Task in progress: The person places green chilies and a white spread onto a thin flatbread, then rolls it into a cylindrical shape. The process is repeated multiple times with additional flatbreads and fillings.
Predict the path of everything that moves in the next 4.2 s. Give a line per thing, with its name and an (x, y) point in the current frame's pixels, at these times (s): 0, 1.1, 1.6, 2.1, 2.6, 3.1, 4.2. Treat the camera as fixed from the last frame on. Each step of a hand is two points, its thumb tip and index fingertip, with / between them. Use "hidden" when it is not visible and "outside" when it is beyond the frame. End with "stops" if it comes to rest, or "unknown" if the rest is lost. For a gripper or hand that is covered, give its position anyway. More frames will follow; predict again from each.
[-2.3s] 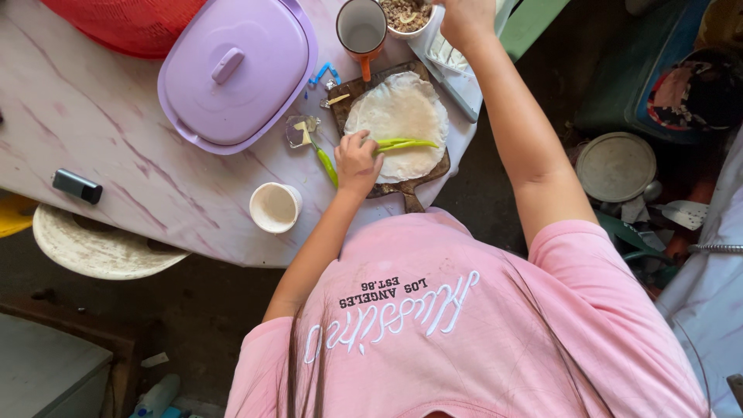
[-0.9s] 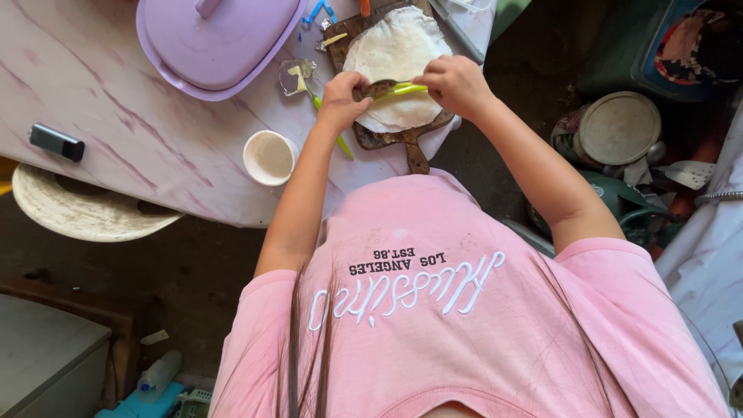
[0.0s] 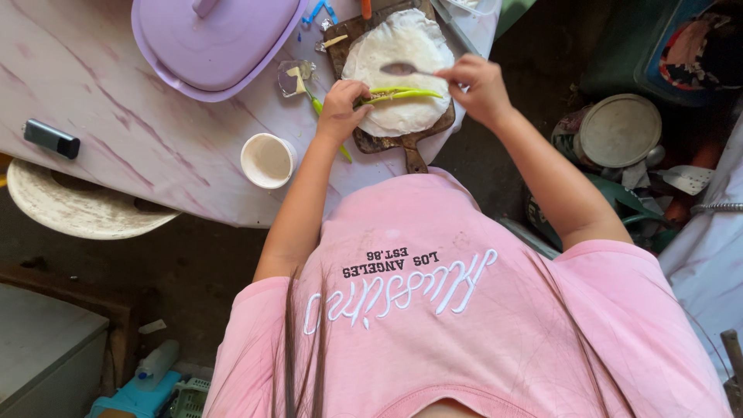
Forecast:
slit green chili: (398, 93) (397, 98) (396, 99) (404, 96) (403, 98) (394, 99) (378, 95)
metal spoon: (412, 70) hidden (421, 61) (401, 93) (400, 93) hidden hidden

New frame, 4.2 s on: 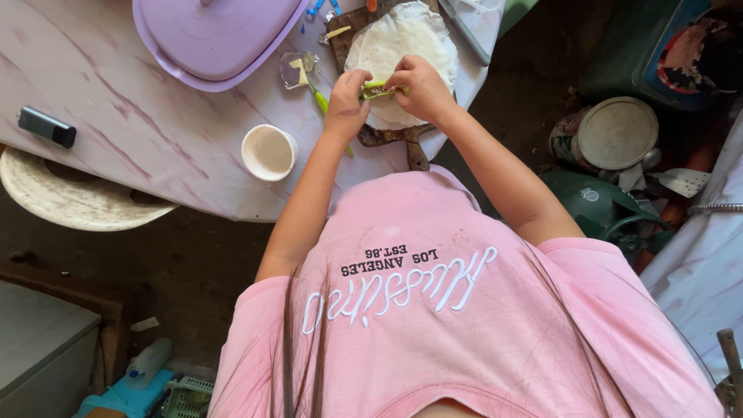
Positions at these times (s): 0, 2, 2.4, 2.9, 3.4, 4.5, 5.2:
slit green chili: (381, 88) (404, 97) (395, 93) (391, 91) (392, 94) (397, 105) (402, 104)
left hand: (366, 100)/(369, 77) (395, 97)/(389, 93) (391, 96)/(385, 93) (389, 96)/(384, 92) (388, 97)/(384, 93) (390, 104)/(388, 100) (395, 102)/(390, 96)

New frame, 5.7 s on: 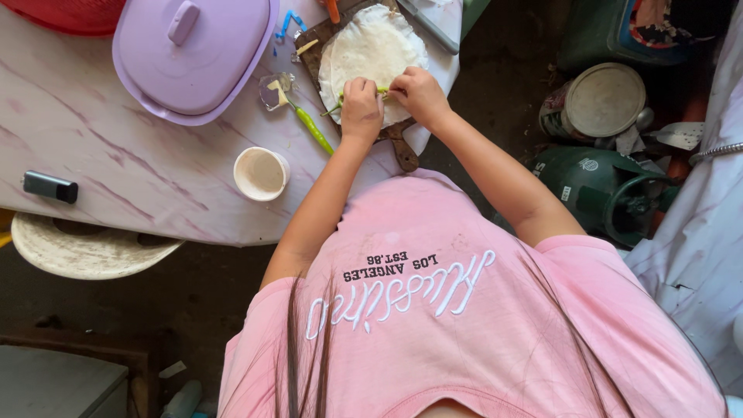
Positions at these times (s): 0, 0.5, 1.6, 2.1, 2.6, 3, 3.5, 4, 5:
slit green chili: (383, 92) (386, 96) (381, 89) (385, 92) (381, 90) (372, 81) (372, 81) (372, 81) (382, 80)
left hand: (381, 96)/(376, 89) (379, 98)/(375, 92) (379, 95)/(374, 88) (379, 95)/(374, 89) (354, 80)/(355, 75) (319, 62)/(317, 54) (322, 72)/(317, 64) (329, 73)/(324, 64) (370, 103)/(369, 88)
right hand: (392, 93)/(394, 89) (399, 30)/(397, 23) (393, 93)/(393, 87) (409, 94)/(403, 89) (411, 87)/(406, 82) outside outside outside (404, 82)/(403, 78)

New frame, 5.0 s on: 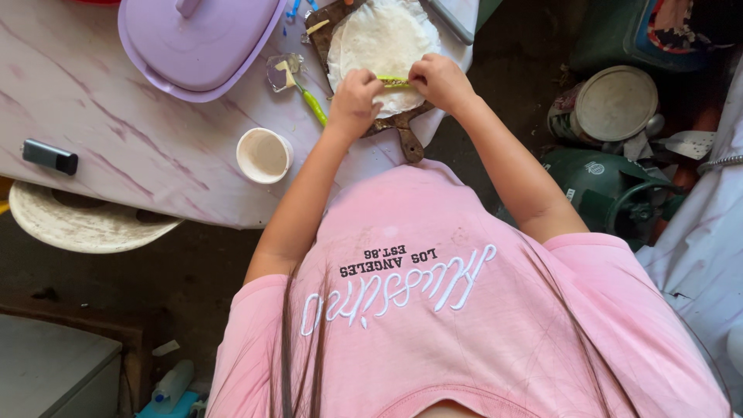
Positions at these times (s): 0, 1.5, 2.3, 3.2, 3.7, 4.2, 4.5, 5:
slit green chili: (392, 81) (373, 83) (369, 95) (370, 88) hidden hidden hidden (350, 88)
left hand: (379, 104)/(378, 89) (374, 113)/(372, 115) (356, 108)/(356, 88) (354, 101)/(359, 87) (361, 91)/(357, 90) (360, 90)/(355, 88) (361, 86)/(361, 81) (379, 93)/(376, 81)
right hand: (415, 84)/(413, 80) (408, 91)/(400, 81) (385, 117)/(390, 108) (393, 89)/(389, 87) (392, 74)/(395, 69) (408, 94)/(393, 82) (410, 91)/(394, 80) (415, 86)/(395, 81)

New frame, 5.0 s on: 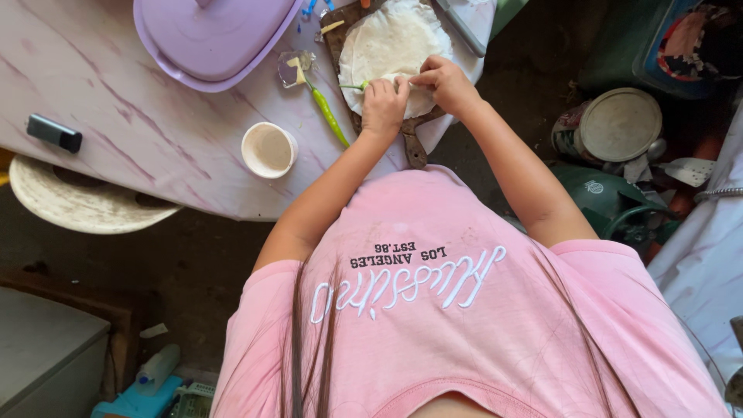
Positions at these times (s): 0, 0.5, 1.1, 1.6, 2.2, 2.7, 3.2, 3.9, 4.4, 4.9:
slit green chili: (367, 86) (399, 85) (394, 84) (391, 81) (394, 72) hidden hidden hidden hidden hidden
thin white flatbread wrapper: (394, 51) (389, 54) (389, 56) (387, 56) (390, 53) (390, 57) (388, 57) (393, 73) (387, 68) (388, 58)
left hand: (395, 92)/(393, 80) (385, 88)/(386, 84) (376, 80)/(381, 77) (378, 89)/(381, 79) (384, 79)/(380, 68) (390, 76)/(386, 61) (391, 74)/(386, 55) (385, 82)/(387, 74) (387, 83)/(385, 66) (395, 80)/(388, 53)
right hand: (432, 88)/(412, 82) (419, 85)/(413, 81) (425, 92)/(411, 83) (426, 86)/(413, 80) (424, 77)/(413, 68) (427, 78)/(412, 66) (428, 74)/(416, 65) (426, 81)/(414, 76) (423, 79)/(409, 69) (425, 74)/(410, 61)

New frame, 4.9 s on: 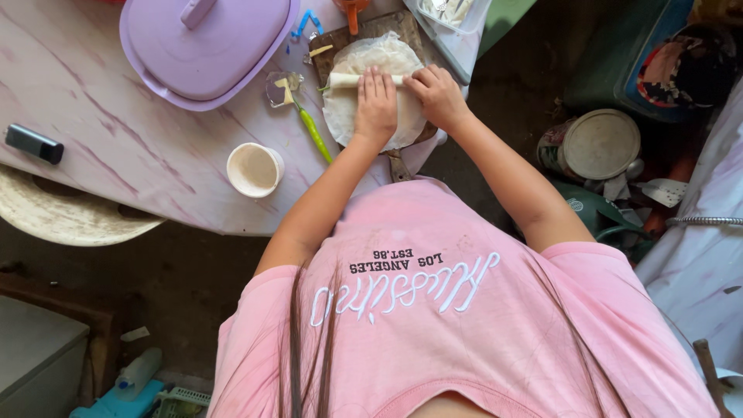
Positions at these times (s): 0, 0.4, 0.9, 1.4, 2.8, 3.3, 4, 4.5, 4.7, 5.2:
thin white flatbread wrapper: (383, 78) (381, 77) (375, 77) (357, 72) (317, 128) (309, 130) (304, 125) (305, 128) (303, 125) (315, 117)
left hand: (389, 98)/(383, 73) (387, 100)/(385, 62) (383, 103)/(372, 72) (369, 84)/(366, 82) (315, 122)/(321, 111) (308, 128)/(315, 116) (304, 123)/(310, 108) (304, 131)/(310, 110) (303, 127)/(308, 106) (317, 119)/(313, 101)
right hand: (420, 95)/(405, 82) (419, 89)/(401, 78) (401, 90)/(393, 83) (389, 108)/(386, 96) (360, 138)/(326, 131) (365, 128)/(342, 123) (358, 141)/(325, 144) (349, 122)/(312, 116) (348, 120)/(314, 111) (333, 125)/(322, 111)

